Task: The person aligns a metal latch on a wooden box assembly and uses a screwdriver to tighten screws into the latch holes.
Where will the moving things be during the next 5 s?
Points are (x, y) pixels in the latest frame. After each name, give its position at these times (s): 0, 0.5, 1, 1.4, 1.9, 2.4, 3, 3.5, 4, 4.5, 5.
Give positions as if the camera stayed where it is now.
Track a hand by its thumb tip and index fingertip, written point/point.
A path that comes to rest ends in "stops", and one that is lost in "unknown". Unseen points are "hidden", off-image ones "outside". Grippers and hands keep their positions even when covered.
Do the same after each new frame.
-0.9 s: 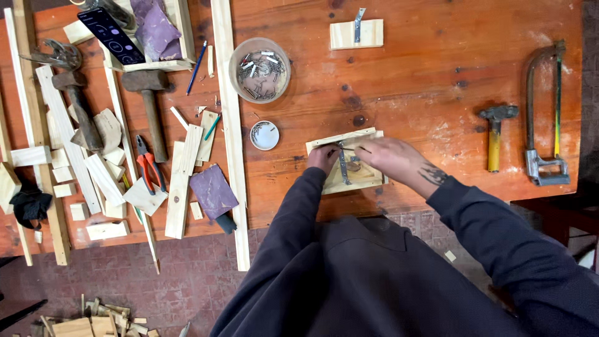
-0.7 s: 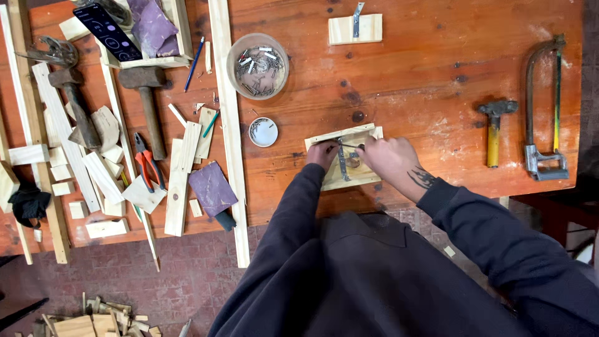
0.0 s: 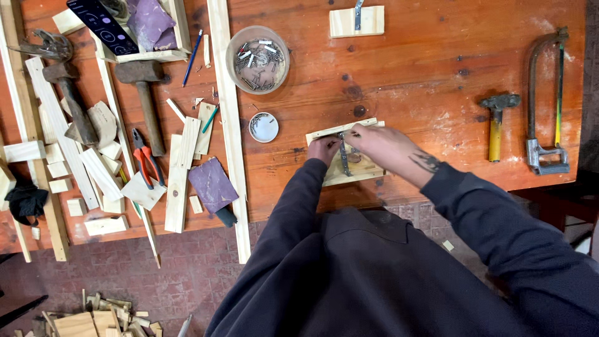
screwdriver with black and green handle: (355, 136) (358, 138) (362, 141) (361, 145) (445, 142) (406, 142) stops
open wooden box with metal brackets: (346, 155) (346, 154) (347, 154) (346, 153) (348, 149) (368, 150) (371, 163) (353, 149) stops
small wooden panel with metal strip: (357, 22) (357, 22) (357, 22) (357, 22) (357, 22) (357, 22) (357, 22) (357, 22) (357, 22) (357, 28) (338, 118)
left hand: (340, 142)/(339, 141) (339, 143)/(338, 140) (338, 142)/(336, 143) (338, 142)/(336, 141) (337, 138)/(334, 139) (359, 144)/(350, 137) (315, 168)/(333, 165) (315, 145)/(305, 146) (299, 168)/(307, 166) (308, 174)/(310, 173) (346, 134)/(333, 128)
right hand: (358, 144)/(355, 144) (362, 144)/(363, 142) (373, 148)/(370, 145) (369, 154)/(370, 155) (451, 162)/(454, 153) (439, 115)/(404, 117) (411, 143)/(389, 144) (386, 161)/(396, 154) (390, 80)/(408, 59) (358, 50)/(376, 28) (354, 155)/(356, 135)

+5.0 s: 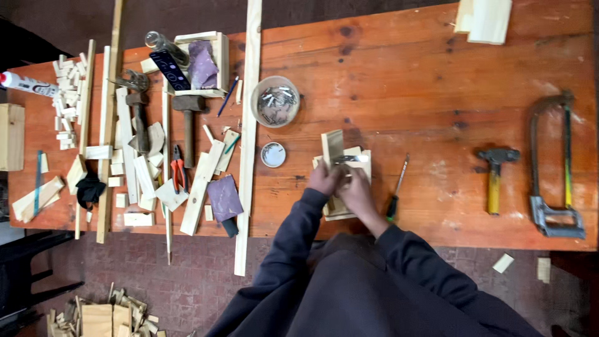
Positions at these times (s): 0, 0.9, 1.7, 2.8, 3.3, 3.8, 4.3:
small wooden panel with metal strip: (332, 154) (344, 148) stops
left hand: (340, 169)/(331, 163) (337, 153)/(338, 146) stops
right hand: (336, 186)/(341, 169) (355, 169)/(371, 156) (345, 185)/(346, 184) (332, 185)/(344, 169) (334, 183)/(345, 170) stops

